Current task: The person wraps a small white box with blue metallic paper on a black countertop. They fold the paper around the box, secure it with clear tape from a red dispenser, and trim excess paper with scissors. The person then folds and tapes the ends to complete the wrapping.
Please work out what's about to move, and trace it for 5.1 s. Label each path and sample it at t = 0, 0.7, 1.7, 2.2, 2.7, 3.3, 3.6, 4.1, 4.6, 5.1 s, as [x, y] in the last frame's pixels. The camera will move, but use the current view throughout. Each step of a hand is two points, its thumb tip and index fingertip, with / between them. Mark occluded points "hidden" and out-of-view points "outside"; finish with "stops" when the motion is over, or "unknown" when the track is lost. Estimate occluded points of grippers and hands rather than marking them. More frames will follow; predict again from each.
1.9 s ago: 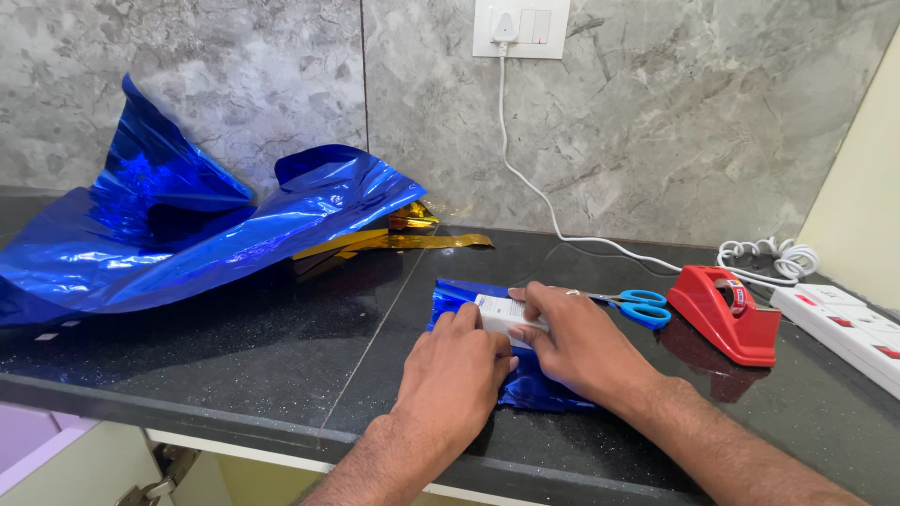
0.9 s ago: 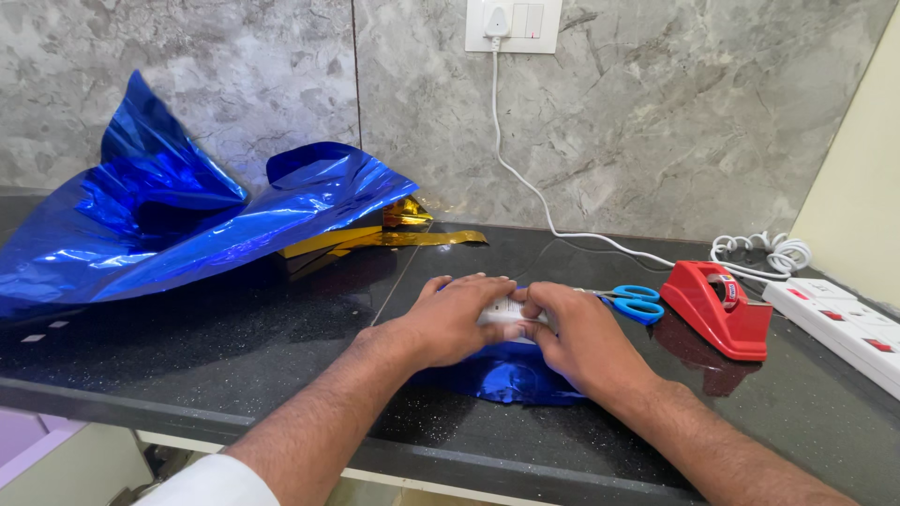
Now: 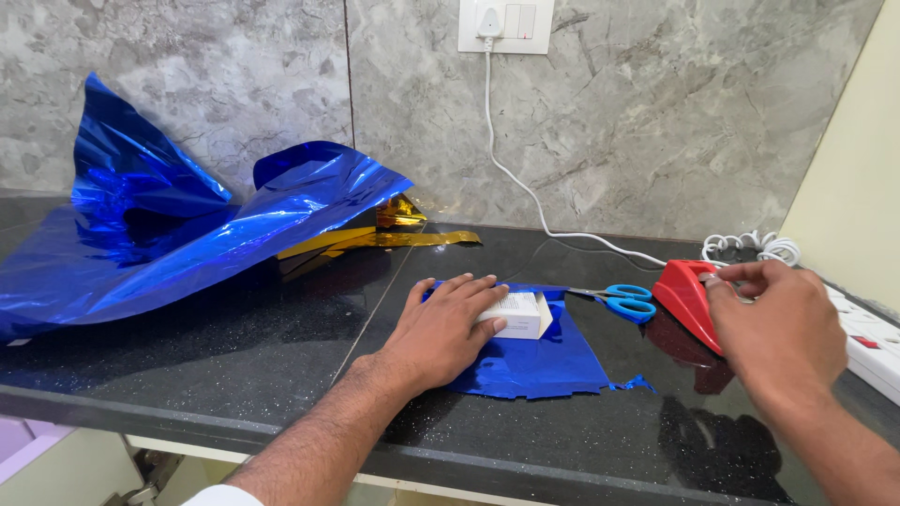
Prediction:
piece of clear tape: hidden hidden [736, 293] [734, 301] [743, 311] [727, 305] [637, 291] [509, 297] [516, 299] [516, 302]
left hand: [501, 324]/[502, 289] [499, 323]/[492, 278] [498, 323]/[490, 277] [498, 323]/[490, 277] [500, 323]/[492, 276] [498, 323]/[492, 275] [501, 310]/[501, 265] [497, 302]/[487, 297] [493, 307]/[496, 306] [490, 318]/[502, 312]
right hand: [719, 288]/[733, 289] [720, 297]/[731, 281] [759, 293]/[758, 297] [756, 310]/[749, 314] [752, 316]/[766, 310] [736, 300]/[727, 305] [642, 282]/[638, 260] [517, 303]/[503, 266] [522, 292]/[520, 291] [528, 304]/[511, 313]

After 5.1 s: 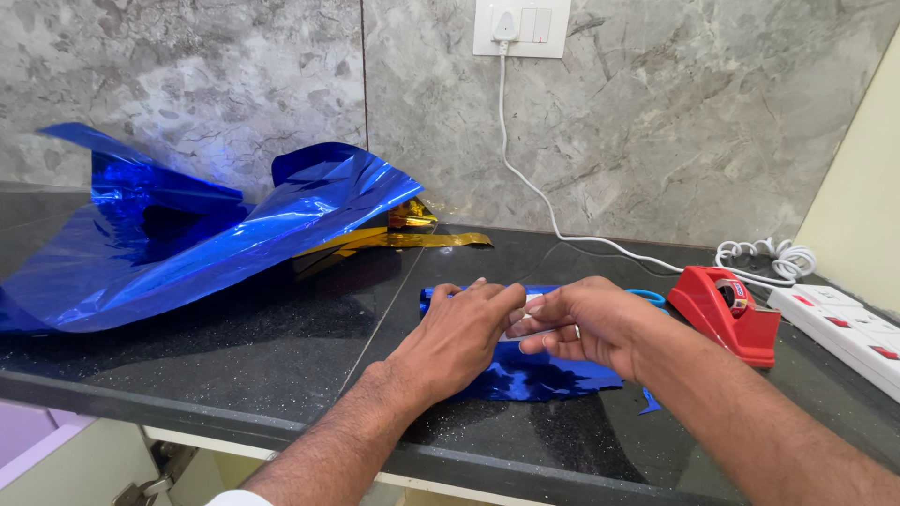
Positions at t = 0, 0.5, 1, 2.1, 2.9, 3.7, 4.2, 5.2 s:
small blue metallic paper sheet: [523, 371] [520, 370] [521, 370] [537, 367] [546, 361] stops
piece of clear tape: [526, 306] [522, 304] [514, 309] [546, 303] [519, 288] [514, 288] hidden hidden
left hand: [500, 322]/[512, 316] [509, 309]/[508, 304] [508, 313]/[502, 304] [484, 376]/[501, 348] stops
right hand: [538, 308]/[521, 317] [531, 305]/[528, 321] [529, 320]/[534, 331] [557, 303]/[558, 318] [518, 288]/[526, 295] [513, 291]/[537, 300] [506, 288]/[527, 308] [553, 273]/[570, 307]

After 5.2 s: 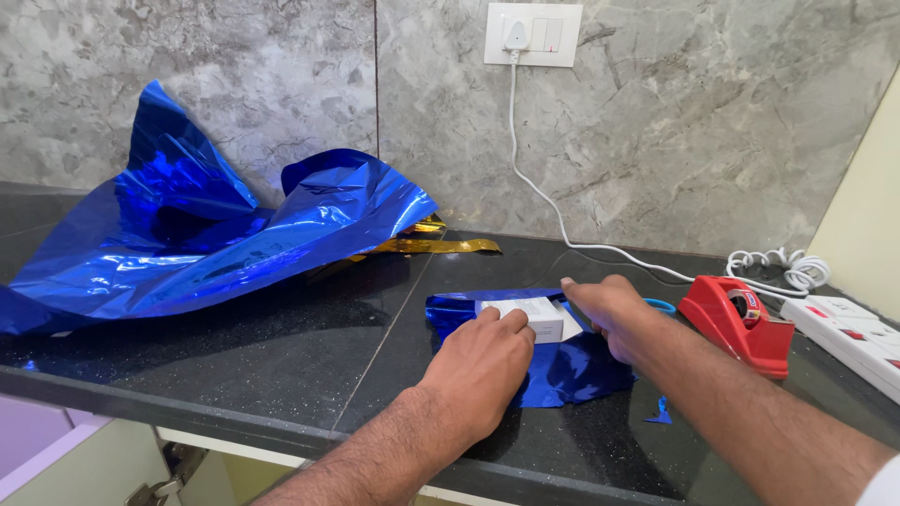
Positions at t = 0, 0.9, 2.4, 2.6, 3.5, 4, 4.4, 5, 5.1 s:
small blue metallic paper sheet: [554, 365] [547, 372] [545, 378] [543, 376] [540, 375] [534, 371] [531, 370] [540, 368] [544, 362]
left hand: [493, 378]/[518, 351] [498, 370]/[513, 354] [501, 372]/[516, 363] [502, 373]/[518, 361] [503, 370]/[517, 359] [554, 404]/[536, 370] [548, 406]/[544, 384] [505, 386]/[535, 353] [508, 381]/[531, 350]
right hand: [563, 279]/[580, 313] [540, 305]/[543, 309] [528, 325]/[506, 295] [536, 334]/[494, 296] [533, 324]/[541, 297] [539, 331]/[541, 313] [540, 332]/[541, 313] [551, 317]/[552, 309] [558, 292]/[555, 285]

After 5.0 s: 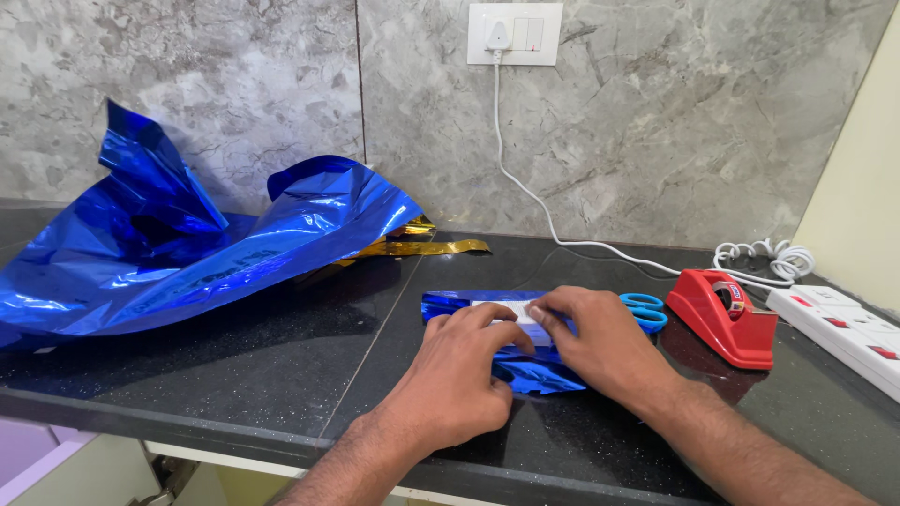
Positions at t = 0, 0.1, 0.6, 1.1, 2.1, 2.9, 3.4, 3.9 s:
small blue metallic paper sheet: [530, 370] [533, 363] [533, 335] [516, 322] [512, 317] [518, 332] stops
left hand: [495, 389]/[524, 354] [498, 384]/[520, 351] [509, 328]/[503, 329] [504, 330]/[502, 310] [497, 320]/[479, 290] [502, 311]/[482, 298] [499, 312]/[482, 303] [496, 309]/[491, 294]
right hand: [540, 318]/[541, 309] [546, 293]/[544, 285] [526, 365]/[536, 318] [533, 327]/[554, 312] [530, 319]/[537, 294] [526, 313]/[543, 307] [523, 296]/[536, 294] [519, 314]/[532, 308]

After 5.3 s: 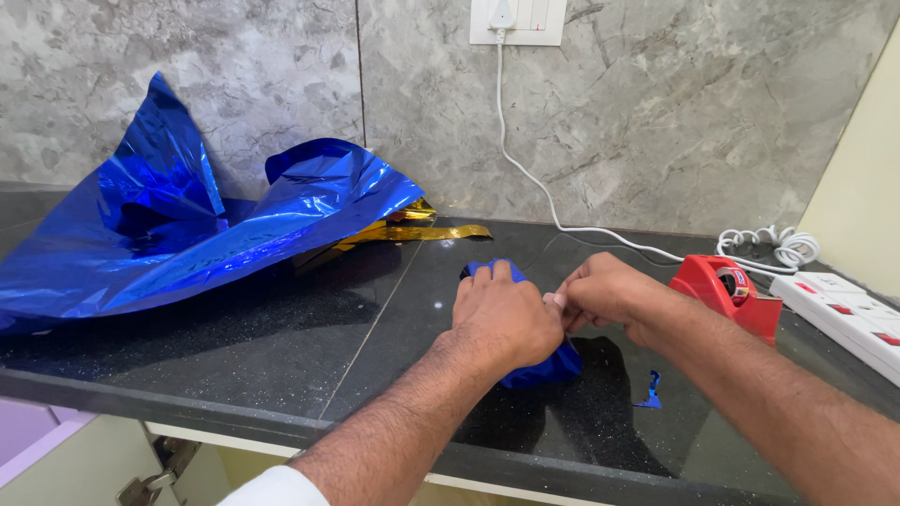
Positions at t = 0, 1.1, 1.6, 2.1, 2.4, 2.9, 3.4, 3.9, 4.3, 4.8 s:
small blue metallic paper sheet: [532, 337] [540, 300] [510, 305] [510, 301] [509, 304] [511, 299] stops
left hand: [556, 300]/[522, 299] [520, 314]/[517, 294] [488, 317]/[520, 288] [481, 313]/[506, 295] [479, 315]/[490, 300] [498, 308]/[505, 291] [500, 309]/[504, 298] [502, 306]/[501, 286] stops
right hand: [557, 300]/[555, 310] [549, 294]/[552, 279] [525, 323]/[524, 286] [519, 319]/[529, 293] [514, 333]/[515, 288] [520, 326]/[522, 289] [523, 319]/[519, 292] [525, 316]/[521, 294] [522, 319]/[523, 280] [526, 311]/[531, 298]

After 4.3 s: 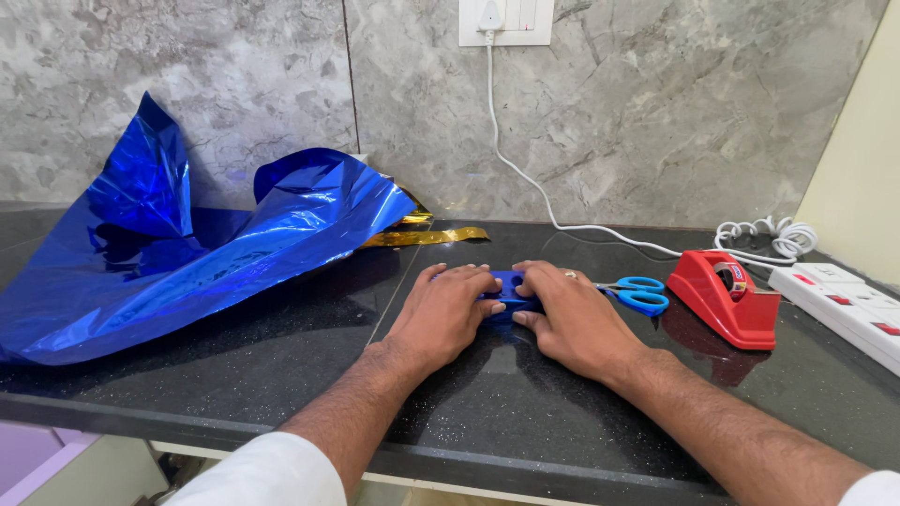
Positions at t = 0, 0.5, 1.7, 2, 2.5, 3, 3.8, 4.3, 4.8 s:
small blue metallic paper sheet: [509, 292] [508, 294] [524, 294] stops
red tape dispenser: [721, 298] [721, 298] [721, 298] [721, 298] [721, 298] [721, 298] [718, 300] [716, 299] [703, 295]
right hand: [520, 318]/[519, 279] [523, 310]/[528, 296] [627, 291]/[626, 290] [697, 279]/[704, 281] [734, 285]/[741, 286] [733, 284]/[741, 286] [725, 291]/[732, 281] [731, 293]/[752, 277] [742, 243]/[751, 246]

